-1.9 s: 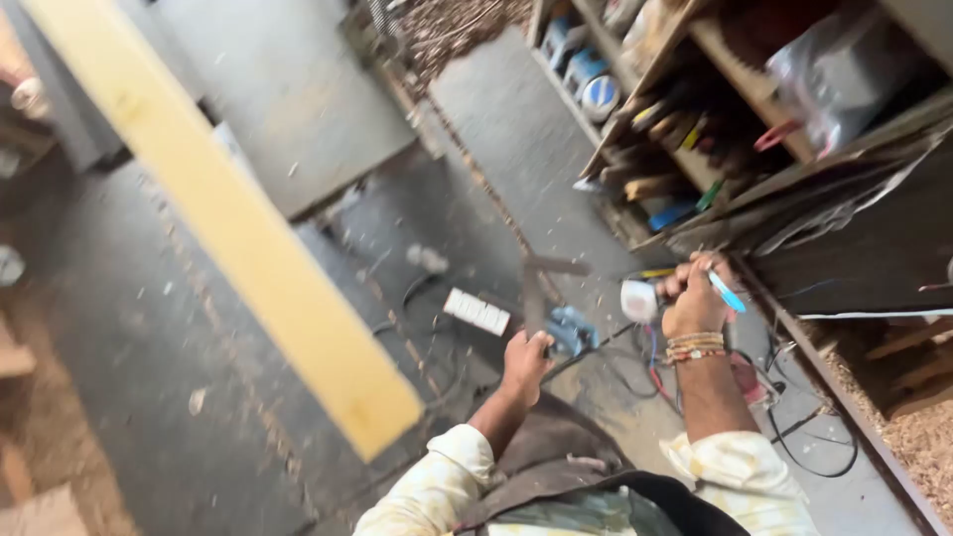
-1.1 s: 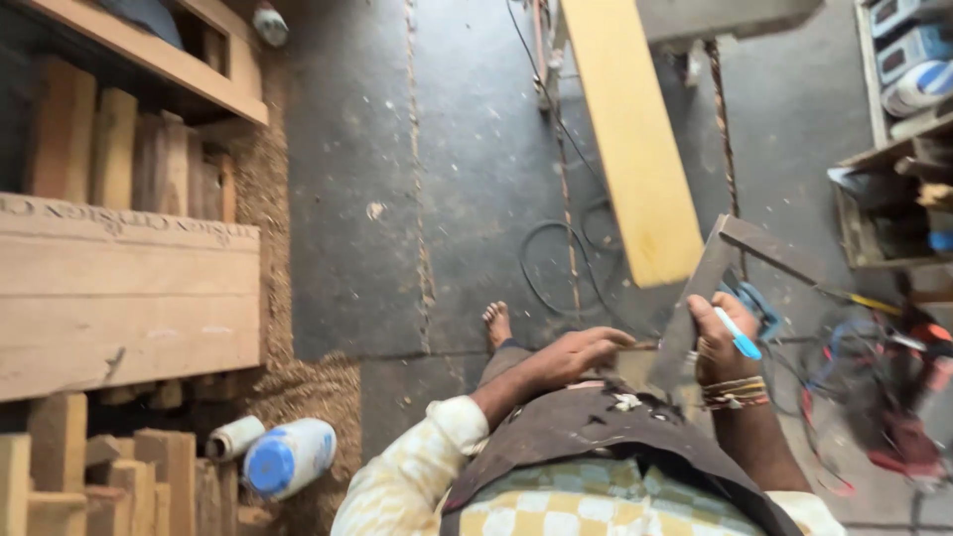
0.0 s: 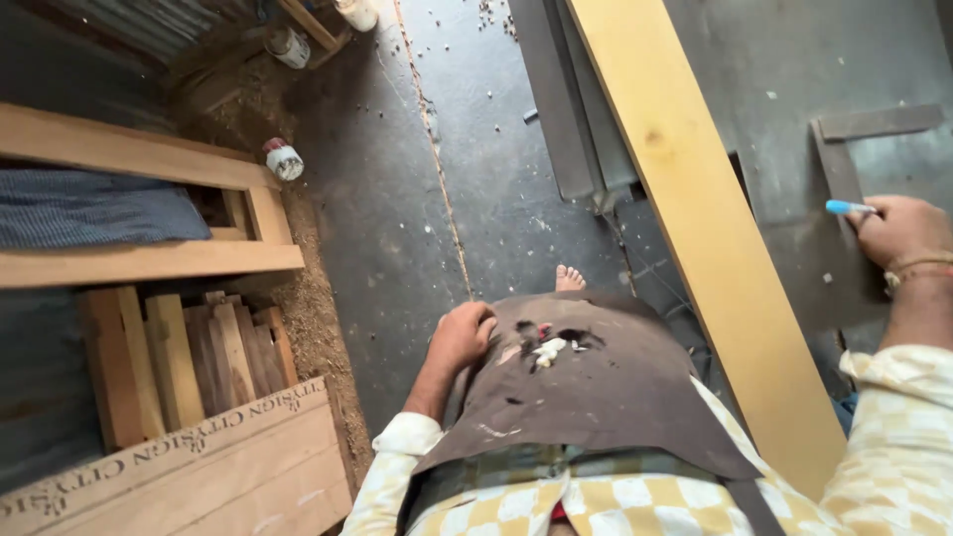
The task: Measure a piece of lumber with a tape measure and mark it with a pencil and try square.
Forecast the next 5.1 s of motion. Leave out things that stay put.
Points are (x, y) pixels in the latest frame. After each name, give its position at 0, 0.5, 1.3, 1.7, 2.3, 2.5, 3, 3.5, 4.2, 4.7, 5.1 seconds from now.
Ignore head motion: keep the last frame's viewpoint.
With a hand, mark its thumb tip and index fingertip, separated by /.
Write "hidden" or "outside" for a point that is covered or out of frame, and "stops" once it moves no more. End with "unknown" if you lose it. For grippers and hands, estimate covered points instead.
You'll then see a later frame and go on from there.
long yellow wooden plank: (692, 208) (692, 208) (604, 83) (661, 36) (674, 49) (658, 20) (675, 42) (622, 29) (588, 27) outside outside
metal try square: (837, 156) hidden hidden hidden (817, 144) (817, 144) (817, 144) (817, 144) hidden hidden hidden
blue and white pen: (852, 208) (768, 180) (634, 189) (712, 188) (732, 195) (727, 160) (720, 140) (634, 155) (588, 167) outside outside
left hand: (493, 324)/(489, 319) (537, 93)/(548, 72) (526, 18)/outside outside outside outside outside outside outside outside outside
right hand: (847, 215)/(857, 213) (783, 160)/(796, 160) (594, 198)/(663, 171) (689, 175)/(710, 175) (712, 186)/(741, 174) (703, 146)/(749, 136) (706, 130)/(760, 117) (652, 142)/(674, 132) (593, 146)/(618, 156) outside outside

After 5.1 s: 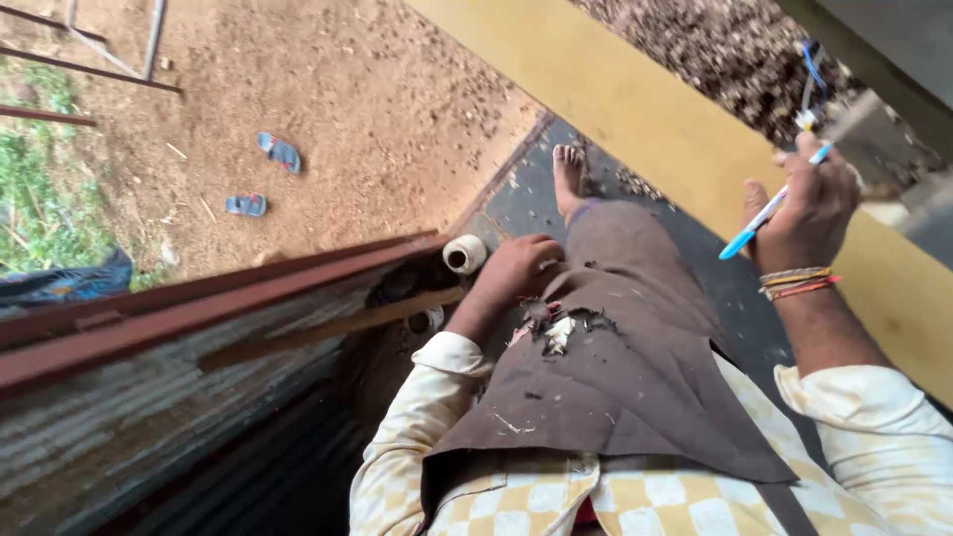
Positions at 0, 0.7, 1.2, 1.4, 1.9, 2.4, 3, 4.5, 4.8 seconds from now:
long yellow wooden plank: (700, 156) (551, 69) (525, 32) (526, 17) (465, 60) outside outside outside outside
blue and white pen: (771, 205) (663, 43) (432, 156) (359, 69) (345, 44) outside outside outside outside
left hand: (563, 265)/(558, 256) outside outside outside outside/(370, 11) outside outside outside outside
right hand: (754, 190)/(783, 170) (666, 14)/(692, 9) (449, 145)/(456, 155) (373, 44)/(394, 52) (338, 3)/(362, 18) outside outside outside outside

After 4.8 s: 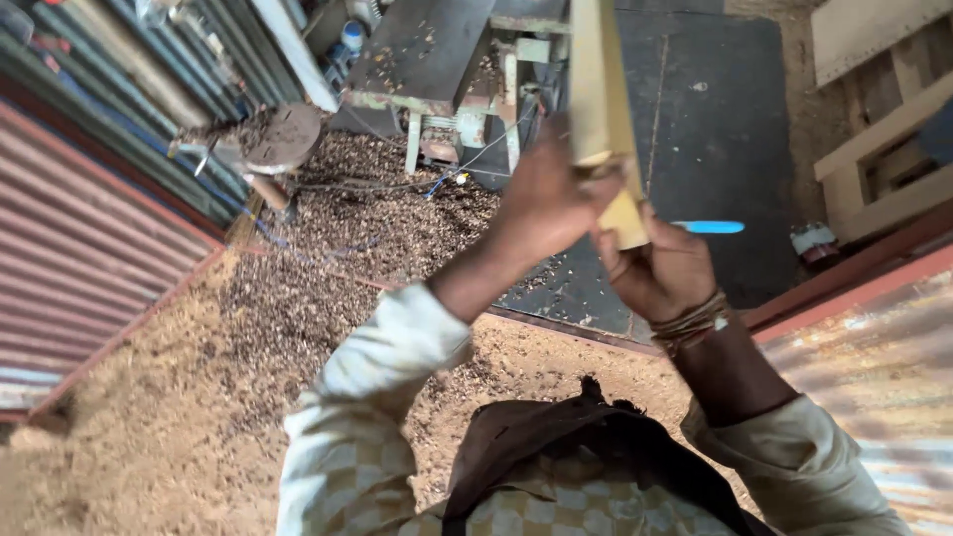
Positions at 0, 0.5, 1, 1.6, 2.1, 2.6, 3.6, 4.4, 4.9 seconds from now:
long yellow wooden plank: (600, 97) (622, 81) (633, 91) (640, 71) (661, 83) (643, 79) (526, 143) (488, 190) (520, 105)
blue and white pen: (706, 228) (763, 199) (768, 203) (763, 216) (756, 237) (747, 226) (559, 312) (643, 348) (632, 230)
left hand: (620, 164)/(598, 138) (690, 138)/(628, 107) (696, 137)/(633, 94) (693, 158)/(639, 124) (730, 157)/(670, 93) (705, 149)/(658, 94) (497, 294)/(491, 279) (440, 370)/(443, 360) unknown
right hand: (643, 208)/(612, 201) (700, 169)/(663, 162) (701, 177)/(666, 170) (702, 186)/(670, 180) (699, 196)/(665, 176) (687, 186)/(655, 166) (524, 308)/(508, 303) (627, 335)/(623, 342) (620, 221)/(620, 226)

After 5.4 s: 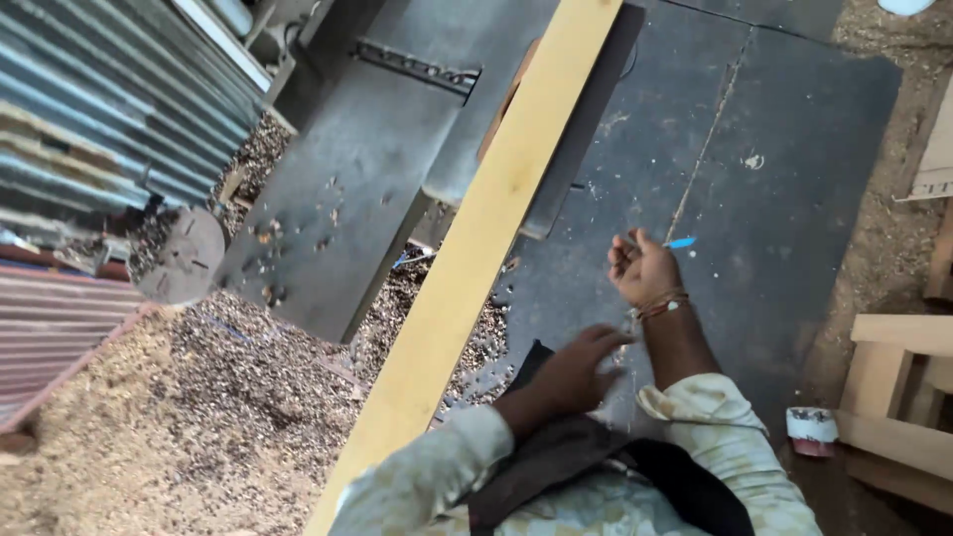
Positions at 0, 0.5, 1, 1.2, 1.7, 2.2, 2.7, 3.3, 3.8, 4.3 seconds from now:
blue and white pen: (677, 244) (836, 77) outside outside outside outside outside outside outside outside
left hand: (617, 375)/(630, 347) (819, 207)/(822, 175) (817, 10)/outside outside outside outside outside outside outside outside/(690, 4)
right hand: (643, 230)/(632, 233) (791, 59)/(779, 60) outside outside outside outside outside outside outside outside

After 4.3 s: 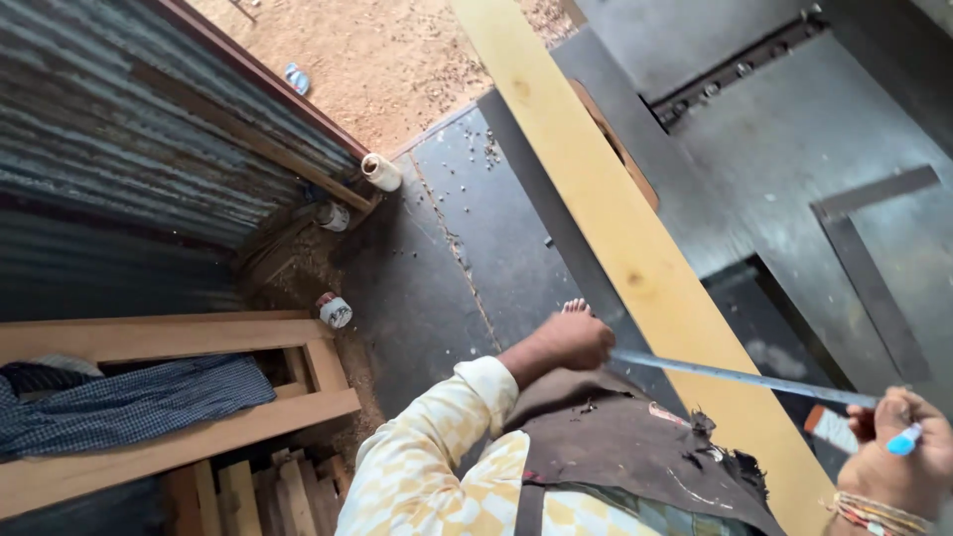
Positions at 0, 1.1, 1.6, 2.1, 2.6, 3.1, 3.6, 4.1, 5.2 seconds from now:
blue and white tape measure: (744, 378) (561, 186) (530, 68) (498, 34) (499, 38) (530, 53) (601, 127) (634, 150) (833, 494)
blue and white pen: (904, 439) (686, 327) (666, 278) (651, 241) (638, 245) (667, 308) (692, 304) (690, 298) outside
left hand: (598, 348)/(601, 345) (536, 135)/(538, 147) outside (497, 32)/(481, 1) (490, 32)/outside (500, 18)/outside (528, 16)/outside (610, 229)/(637, 203) (627, 214)/(616, 211)
right hand: (885, 409)/(882, 409) (669, 321)/(678, 299) unknown

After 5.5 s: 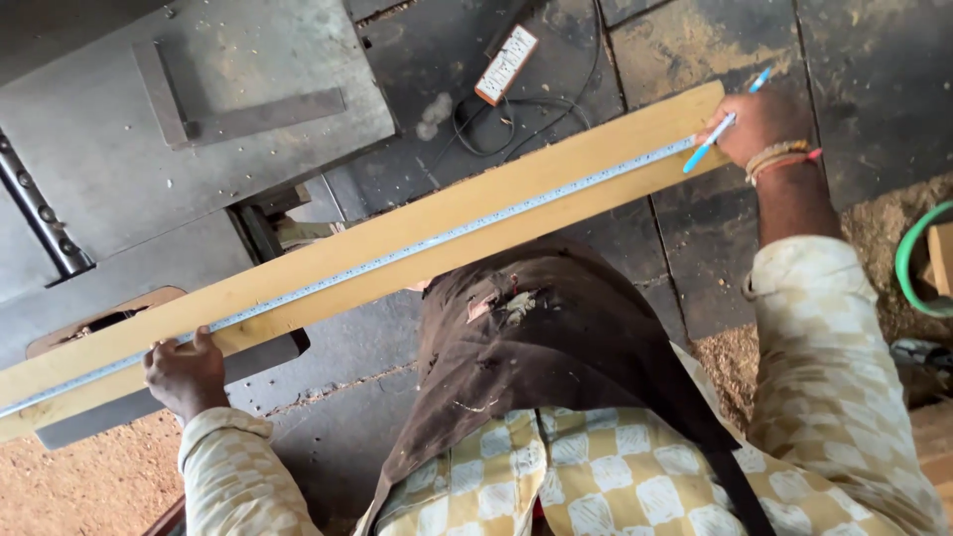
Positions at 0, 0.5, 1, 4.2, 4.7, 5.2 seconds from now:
blue and white tape measure: (417, 247) (407, 255) (411, 249) (235, 322) (241, 318) (251, 311)
left hand: (204, 330)/(178, 347) (218, 329)/(159, 345) (218, 324)/(157, 341) (219, 331)/(166, 354) (240, 325)/(188, 337) (228, 328)/(176, 339)

